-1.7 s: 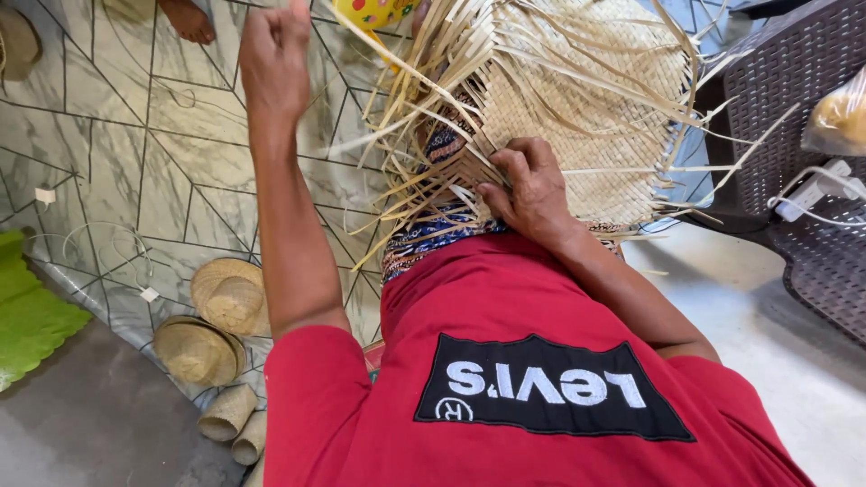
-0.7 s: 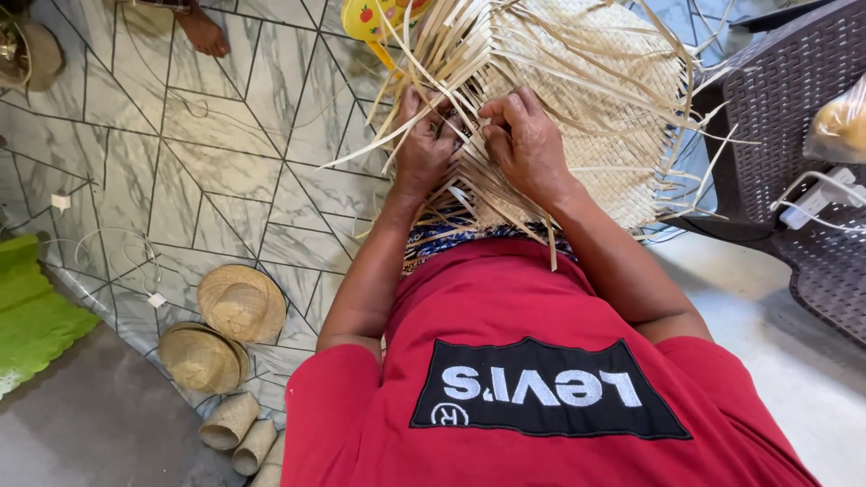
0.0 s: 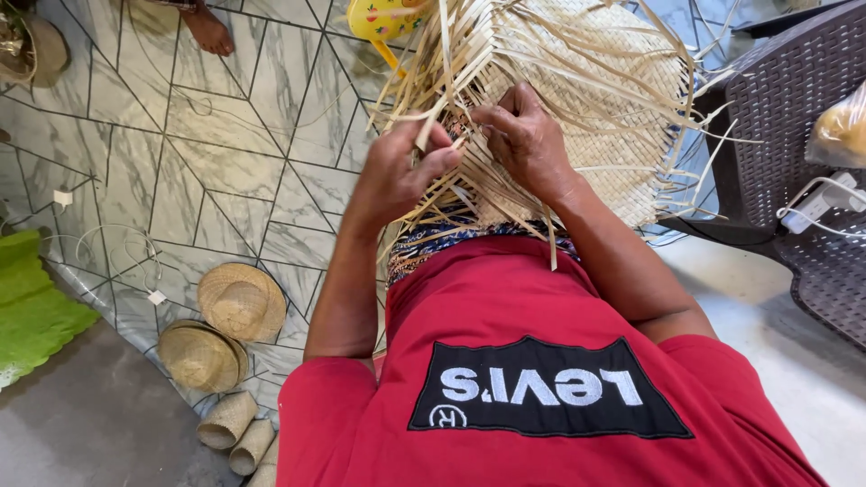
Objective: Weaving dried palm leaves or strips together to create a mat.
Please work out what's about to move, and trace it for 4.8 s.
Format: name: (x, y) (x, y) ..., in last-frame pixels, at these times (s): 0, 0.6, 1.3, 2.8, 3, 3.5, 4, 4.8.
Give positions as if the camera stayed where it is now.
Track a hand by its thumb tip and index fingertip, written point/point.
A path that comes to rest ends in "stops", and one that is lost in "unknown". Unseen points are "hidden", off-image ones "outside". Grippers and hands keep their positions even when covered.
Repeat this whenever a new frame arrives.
woven palm leaf mat: (562, 115) (561, 111) (569, 108) (560, 111) (560, 109) (558, 121) (563, 151) (569, 133)
left hand: (452, 153)/(445, 155) (475, 166)/(490, 144) (465, 156)/(469, 155) (467, 141)/(462, 134) (467, 144)/(462, 133) (465, 140)/(458, 135) (484, 152)/(479, 145) (469, 141)/(467, 144)
right hand: (487, 120)/(469, 116) (492, 118)/(487, 120) (495, 115)/(490, 113) (487, 124)/(477, 110) (526, 98)/(525, 84) (662, 127)/(688, 103) (631, 207)/(646, 212) (512, 134)/(514, 132)

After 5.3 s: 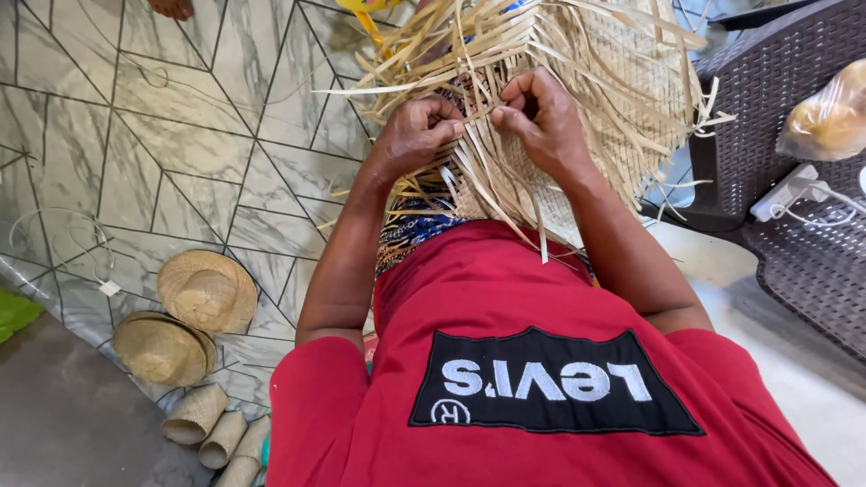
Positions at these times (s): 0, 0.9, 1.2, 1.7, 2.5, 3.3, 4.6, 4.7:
right hand: (496, 107)/(507, 100) (493, 93)/(500, 97) (471, 96)/(472, 88) (463, 92)/(466, 97) (470, 150)/(479, 148) (479, 149)/(493, 157) (457, 93)/(471, 94) (456, 90)/(470, 95)

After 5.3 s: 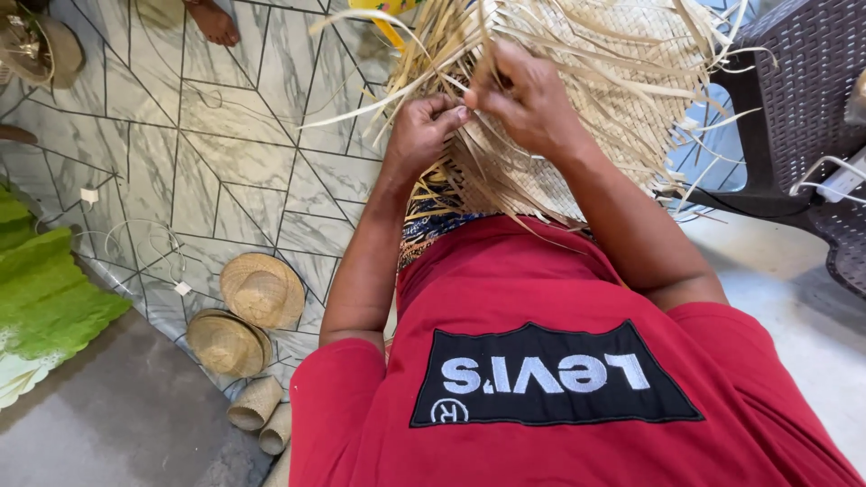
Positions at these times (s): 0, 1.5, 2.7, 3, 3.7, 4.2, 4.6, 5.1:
woven palm leaf mat: (566, 97) (563, 100) (567, 106) (570, 109) (574, 106) (573, 108) stops
left hand: (464, 115)/(466, 121) (473, 122)/(467, 107) (484, 130)/(477, 128) (486, 128)/(471, 134) (479, 112)/(468, 128) (477, 110)/(476, 111) stops
right hand: (467, 94)/(480, 94) (464, 89)/(472, 107) (476, 88)/(486, 88) (483, 84)/(488, 84) (484, 86)/(485, 84) (482, 120)/(499, 117) (499, 145)/(515, 141) (803, 93)/(810, 93)

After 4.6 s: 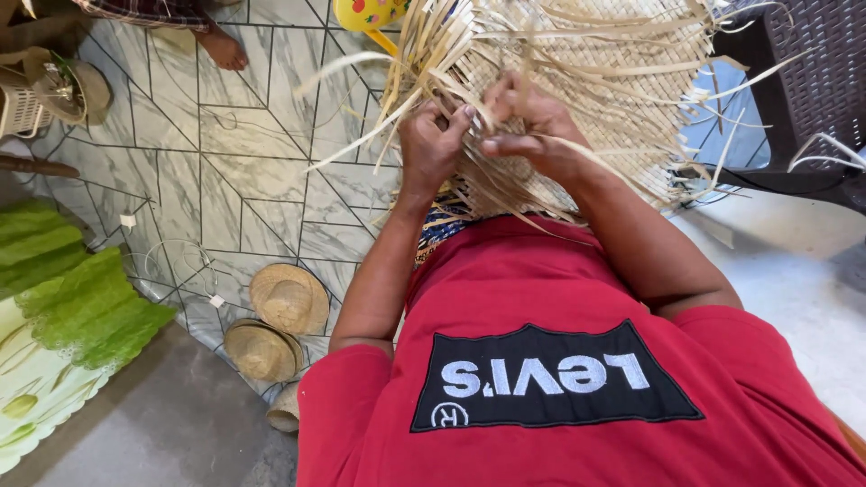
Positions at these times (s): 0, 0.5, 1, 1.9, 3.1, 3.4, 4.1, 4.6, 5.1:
left hand: (468, 111)/(466, 109) (466, 116)/(465, 106) (471, 118)/(469, 117) (305, 36)/(318, 33) (443, 119)/(442, 98) (449, 126)/(441, 133) (506, 186)/(491, 155) (410, 154)/(392, 153) (479, 111)/(458, 131)
right hand: (485, 143)/(502, 138) (809, 58)/(817, 58) unknown

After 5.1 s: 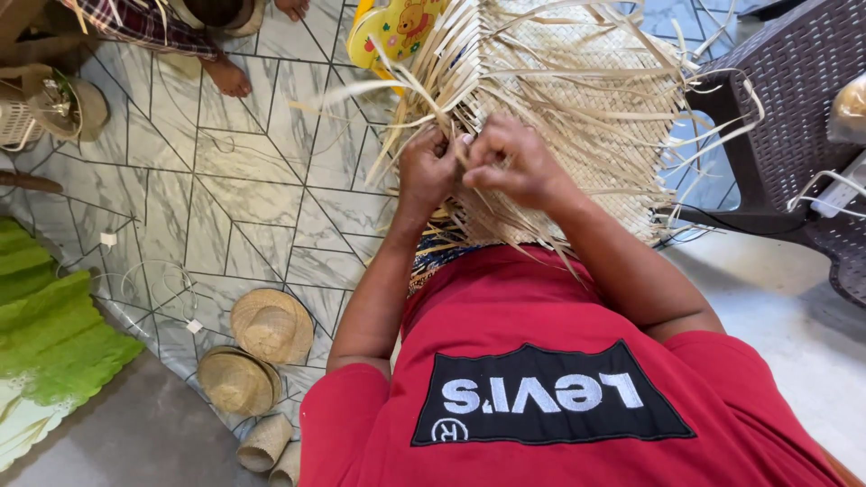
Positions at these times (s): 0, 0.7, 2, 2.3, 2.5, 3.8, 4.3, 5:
woven palm leaf mat: (552, 124) (547, 128) (538, 134) stops
left hand: (472, 140)/(452, 158) (455, 160)/(452, 160) (442, 165)/(444, 160) (446, 161)/(449, 152) (448, 161)/(451, 152) (445, 156)/(440, 148) (441, 154)/(450, 146) (447, 149)/(450, 145)
right hand: (460, 185)/(469, 171) (477, 154)/(466, 139) (441, 143)/(448, 141) (459, 177)/(464, 172) (458, 185)/(462, 176) (455, 174)/(453, 179) (443, 121)/(446, 124) (474, 181)/(477, 176)

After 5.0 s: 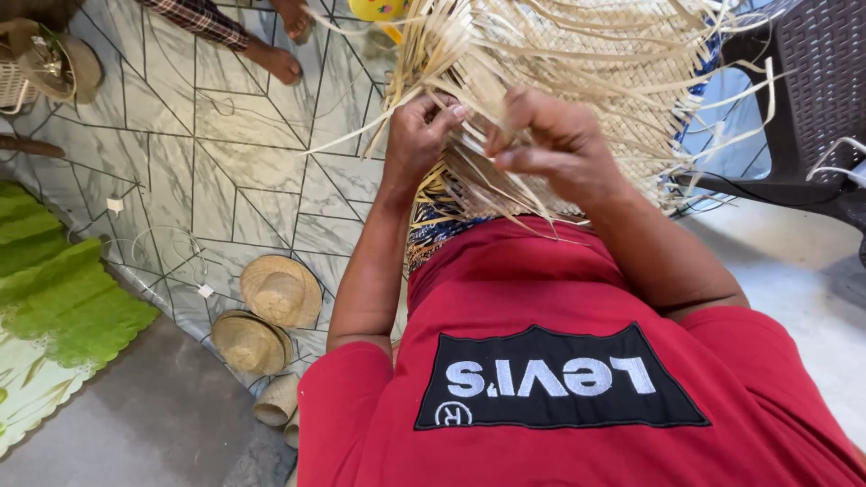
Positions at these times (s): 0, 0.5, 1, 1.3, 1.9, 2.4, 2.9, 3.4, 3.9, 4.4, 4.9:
left hand: (459, 114)/(463, 110) (463, 123)/(469, 118) (466, 120)/(453, 114) (464, 117)/(460, 121) (468, 116)/(465, 117) (471, 112)/(468, 116) (466, 113)/(469, 103) (467, 95)/(466, 97) (470, 99)/(470, 104) (433, 72)/(450, 88) (258, 97)/(247, 68)
right hand: (490, 151)/(494, 145) (485, 120)/(500, 140) (443, 86)/(459, 111) (469, 96)/(477, 96) (464, 85)/(475, 85) (458, 84)/(468, 83) (474, 109)/(490, 107) (495, 113)/(501, 113) (566, 186)/(559, 191) (476, 147)/(493, 134) (501, 129)/(506, 125)

